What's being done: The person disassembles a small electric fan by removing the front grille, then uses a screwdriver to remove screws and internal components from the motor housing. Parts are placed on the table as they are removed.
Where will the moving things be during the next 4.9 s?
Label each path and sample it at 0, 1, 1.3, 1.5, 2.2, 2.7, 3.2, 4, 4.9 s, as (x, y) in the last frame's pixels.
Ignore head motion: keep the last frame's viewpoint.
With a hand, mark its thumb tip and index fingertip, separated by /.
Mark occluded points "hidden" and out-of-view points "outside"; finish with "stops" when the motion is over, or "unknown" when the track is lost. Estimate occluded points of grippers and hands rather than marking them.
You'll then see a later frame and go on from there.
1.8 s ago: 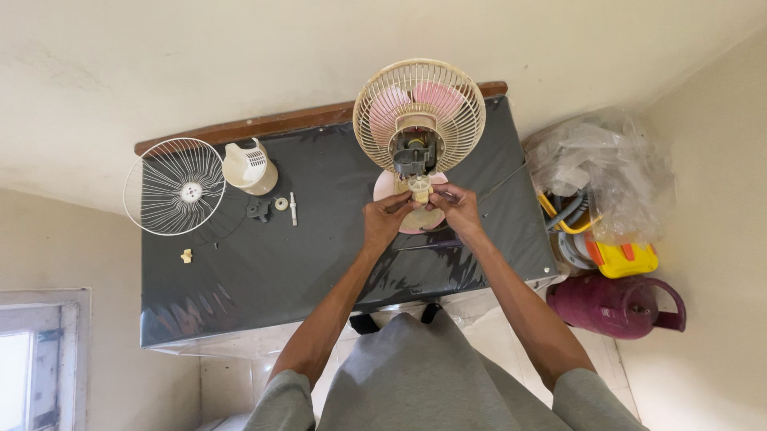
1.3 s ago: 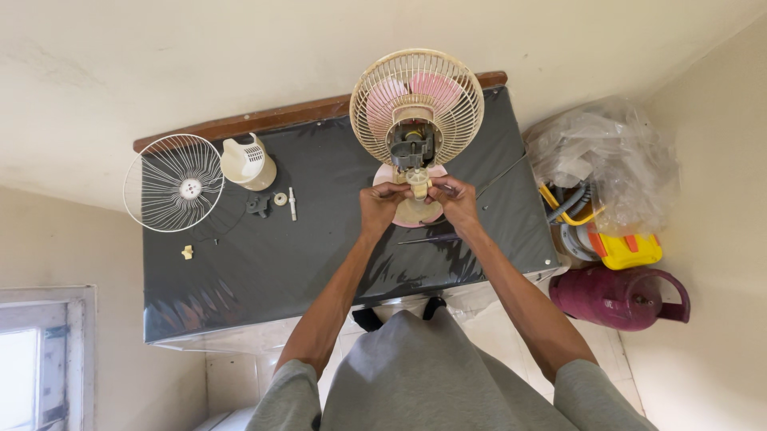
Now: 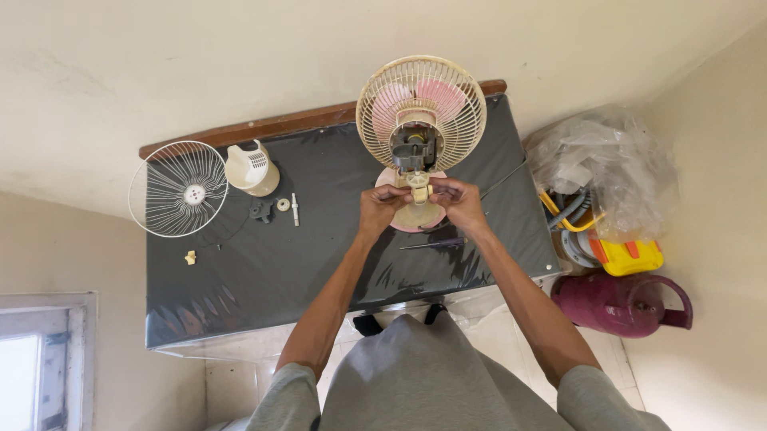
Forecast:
right hand: (430, 197)/(427, 179) (433, 193)/(430, 190) (433, 200)/(428, 188) (435, 197)/(429, 191) (432, 197)/(430, 187) (437, 187)/(434, 183) (433, 204)/(431, 205) (437, 189)/(435, 178) (431, 192)/(428, 184)

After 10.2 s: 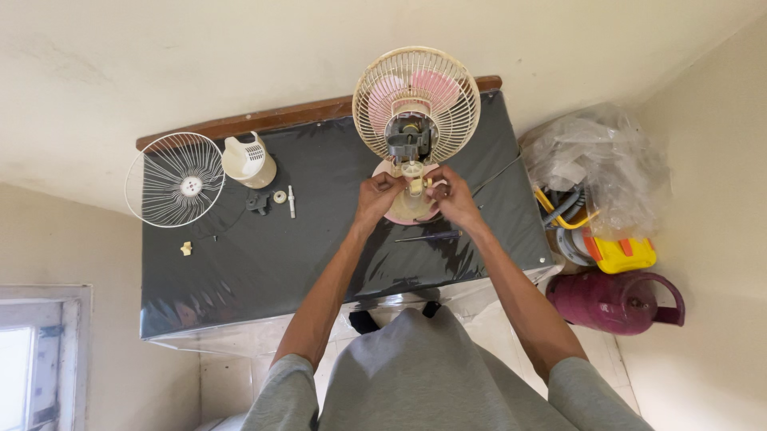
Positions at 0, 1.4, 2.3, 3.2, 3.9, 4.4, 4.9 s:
right hand: (428, 190)/(427, 180) (432, 190)/(428, 179) (432, 187)/(427, 177) (432, 182)/(435, 176) (441, 187)/(433, 178) (431, 189)/(428, 183) (436, 177)/(428, 181)

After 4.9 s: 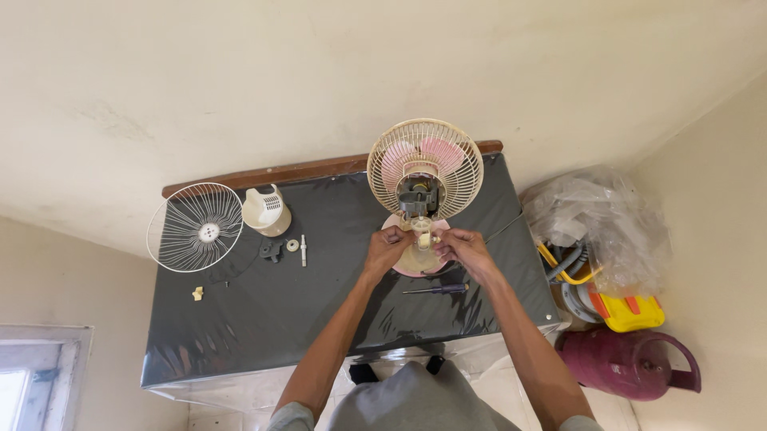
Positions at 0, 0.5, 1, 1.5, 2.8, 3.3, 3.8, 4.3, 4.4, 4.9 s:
right hand: (441, 231)/(433, 235) (441, 241)/(436, 236) (439, 247)/(435, 241) (440, 245)/(437, 236) (438, 246)/(436, 236) (439, 244)/(437, 233) (445, 238)/(439, 231) (434, 245)/(436, 237) stops

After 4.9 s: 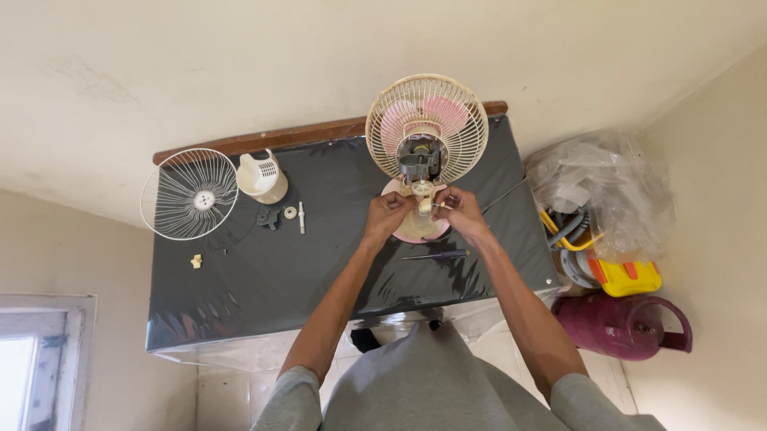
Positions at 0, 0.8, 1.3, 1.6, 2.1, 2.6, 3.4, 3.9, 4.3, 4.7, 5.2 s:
right hand: (434, 210)/(436, 204) (445, 203)/(437, 195) (440, 199)/(433, 200) (438, 212)/(437, 199) (444, 192)/(434, 208) (444, 198)/(444, 196) (436, 209)/(436, 201) (435, 205)/(435, 203) (436, 200)/(433, 210) (446, 200)/(446, 194) (446, 207)/(442, 196)

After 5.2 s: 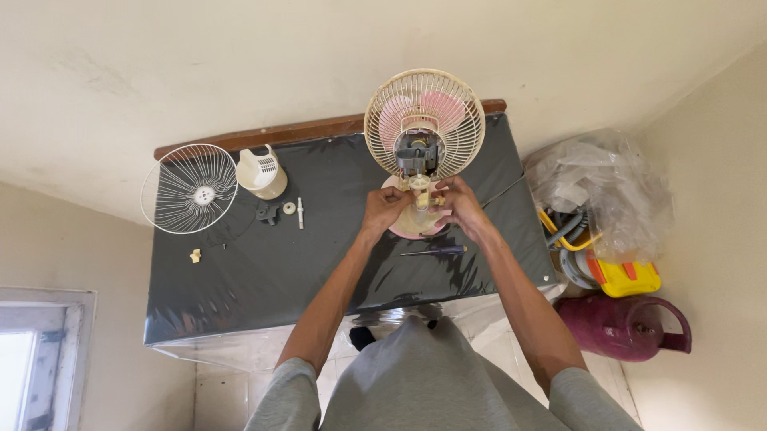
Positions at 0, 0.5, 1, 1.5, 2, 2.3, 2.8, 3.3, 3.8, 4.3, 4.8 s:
right hand: (444, 201)/(440, 190) (440, 204)/(444, 193) (445, 203)/(437, 190) (437, 205)/(436, 197) (434, 204)/(436, 200) (431, 196)/(431, 206) (443, 190)/(436, 206) (447, 196)/(437, 189) (436, 210)/(439, 203) (436, 200)/(435, 198) (436, 200)/(434, 197)

